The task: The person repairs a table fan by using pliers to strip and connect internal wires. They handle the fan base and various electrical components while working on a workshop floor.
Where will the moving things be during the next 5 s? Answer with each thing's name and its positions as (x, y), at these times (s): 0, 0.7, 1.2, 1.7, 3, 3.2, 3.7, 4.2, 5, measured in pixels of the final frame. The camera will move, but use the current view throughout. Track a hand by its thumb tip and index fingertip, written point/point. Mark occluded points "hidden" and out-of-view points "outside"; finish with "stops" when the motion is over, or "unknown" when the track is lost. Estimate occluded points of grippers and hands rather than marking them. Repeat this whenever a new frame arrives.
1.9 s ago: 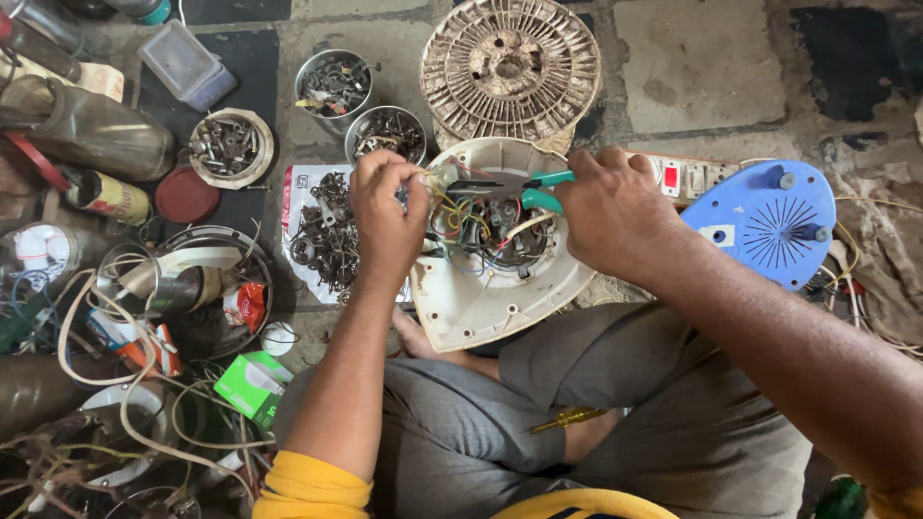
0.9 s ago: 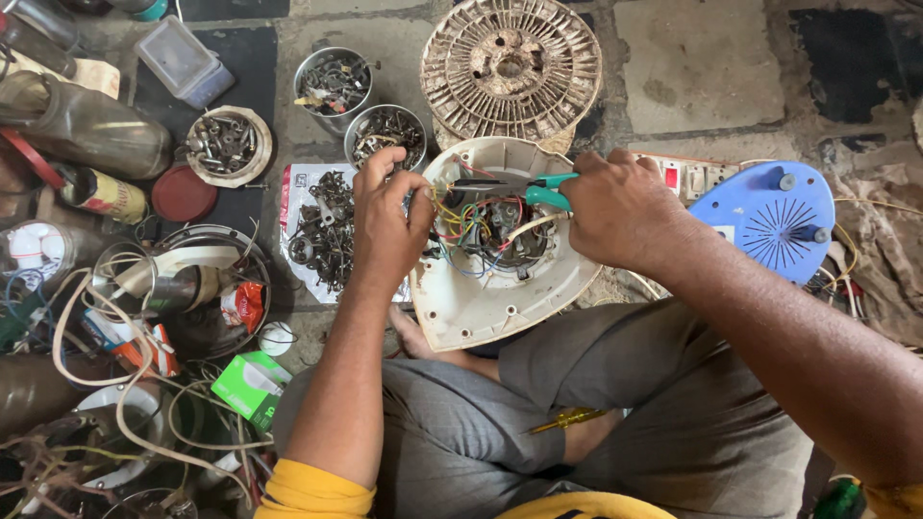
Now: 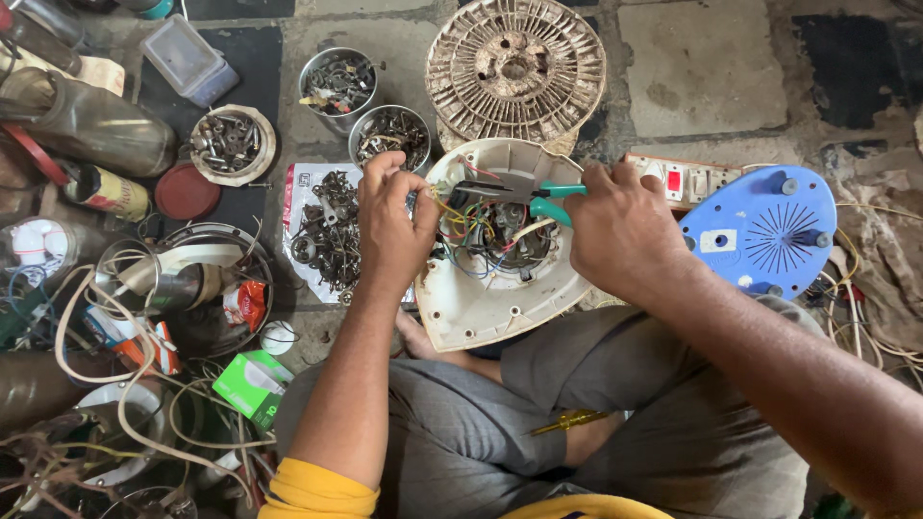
green-handled long-nose pliers: (531, 195) (530, 197) (531, 192) (524, 186) (659, 182) (686, 180) (675, 179) (715, 207) (568, 476)
left hand: (424, 192)/(420, 189) (432, 189)/(426, 179) (435, 179)/(429, 173) (427, 181)/(420, 178) (432, 183)/(431, 180) (435, 186)/(436, 181) (444, 185)/(442, 177) (428, 185)/(422, 180) (421, 193)/(416, 188)
right hand: (586, 226)/(580, 211) (581, 234)/(575, 217) (581, 223)/(578, 210) (578, 216)/(570, 194) (679, 244)/(671, 202) (679, 233)/(683, 198) (669, 235)/(671, 200) (697, 258)/(691, 245) (656, 177)/(686, 133)

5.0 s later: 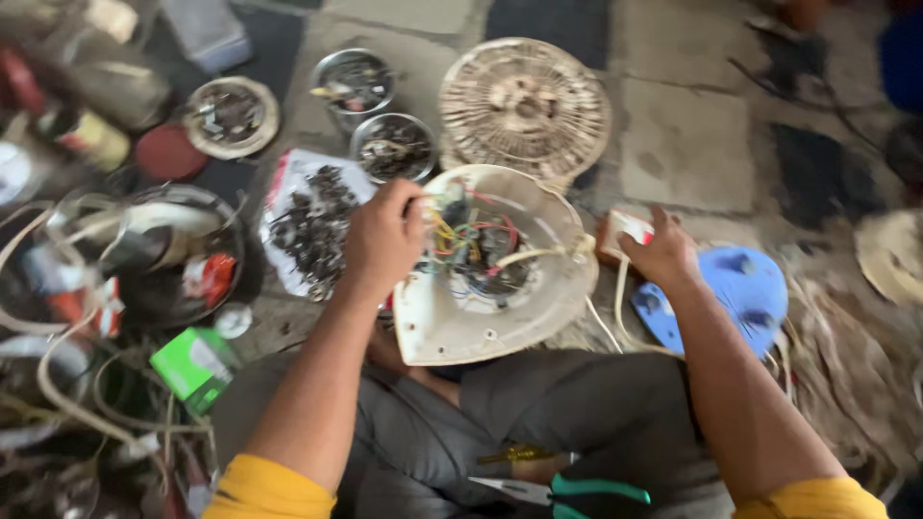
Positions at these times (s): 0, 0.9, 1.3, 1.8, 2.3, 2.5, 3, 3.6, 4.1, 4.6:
white fan base housing with wiring: (487, 265) (478, 263) (485, 271) (509, 262) (505, 263) (502, 262) (505, 263) (507, 266) (509, 266) (483, 274)
left hand: (422, 201)/(418, 196) (422, 200)/(415, 199) (415, 210)/(428, 206) (461, 214)/(447, 205) (460, 218)/(455, 212) (466, 221)/(460, 216) (457, 218)/(464, 200) (462, 246)/(490, 224) (462, 254)/(469, 210) (435, 272)/(447, 262)
right hand: (620, 236)/(649, 204) (623, 232)/(651, 213) (652, 246)/(658, 223) (577, 294)/(579, 279) (564, 305)/(565, 288) (561, 304)/(562, 285) (566, 307)/(562, 287) (562, 307)/(560, 288) (567, 306)/(570, 287) (612, 265)/(617, 254)

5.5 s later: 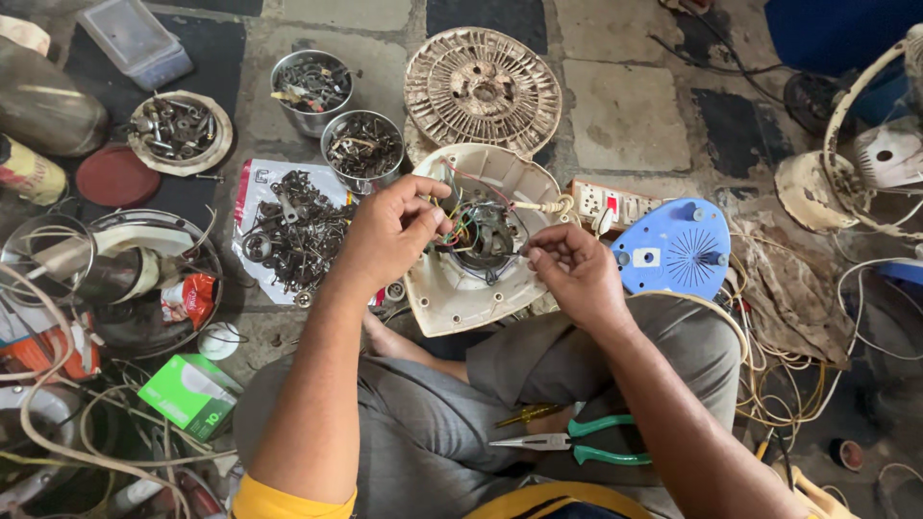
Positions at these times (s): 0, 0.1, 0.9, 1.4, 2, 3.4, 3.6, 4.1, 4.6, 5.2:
left hand: (436, 215)/(445, 195) (450, 223)/(453, 193) (505, 261)/(511, 256) (526, 248)/(506, 236) (515, 239)/(518, 229) (511, 236)/(506, 228) (504, 240)/(508, 223) (497, 233)/(498, 222) (503, 232)/(501, 217) (478, 208)/(466, 209)
right hand: (533, 253)/(534, 243) (531, 252)/(532, 242) (516, 249)/(515, 227) (564, 234)/(560, 228) (540, 234)/(546, 229) (523, 241)/(514, 227) (517, 236)/(515, 227) (509, 249)/(514, 234) (501, 210)/(497, 218) (553, 238)/(550, 220)

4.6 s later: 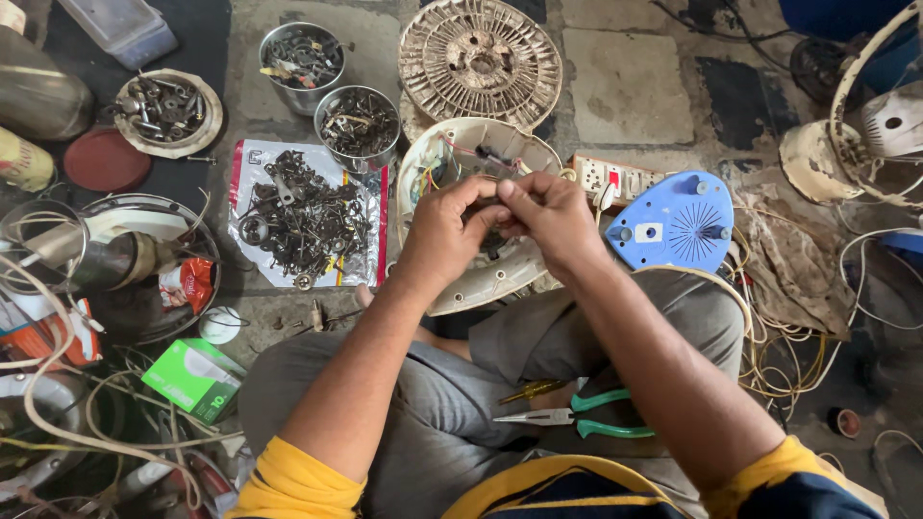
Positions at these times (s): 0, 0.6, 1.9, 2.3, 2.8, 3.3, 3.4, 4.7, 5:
left hand: (503, 209)/(501, 193) (477, 184)/(465, 185) (466, 185)/(458, 177) (481, 203)/(474, 194) (472, 188)/(460, 185) (396, 154)/(400, 137) (389, 155)/(387, 143) (401, 159)/(397, 156) (402, 158)/(398, 154)
right hand: (501, 185)/(497, 194) (556, 213)/(552, 195) (548, 211)/(546, 192) (547, 210)/(545, 190) (550, 211)/(546, 191) (552, 200)/(561, 174) (527, 209)/(530, 191) (488, 191)/(487, 176) (476, 184)/(492, 177)

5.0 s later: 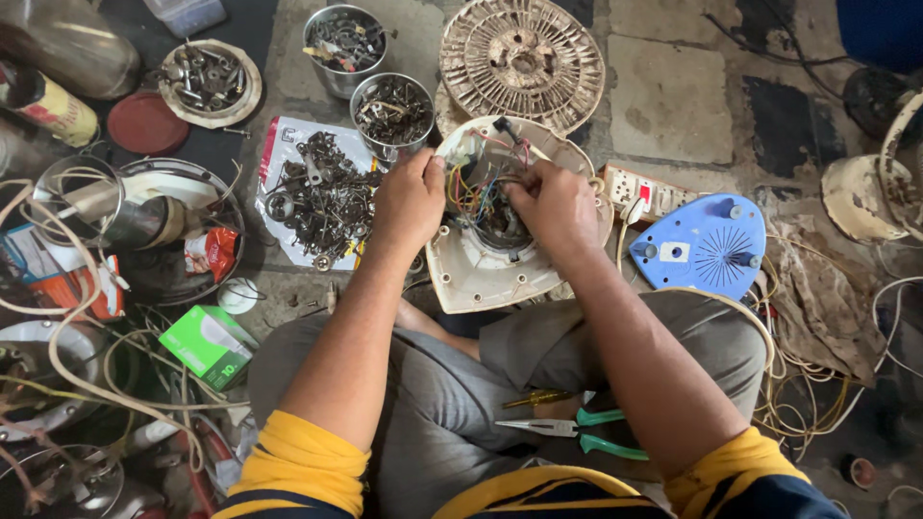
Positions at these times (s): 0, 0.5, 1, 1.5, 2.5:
left hand: (438, 156)/(433, 152) (435, 154)/(436, 155) (433, 149)/(434, 149) (350, 113)/(376, 118) (407, 138)/(413, 138)
right hand: (509, 189)/(526, 184) (510, 181)/(522, 180) (529, 185)/(536, 181) (558, 440)/(540, 401) (524, 379)/(538, 384)

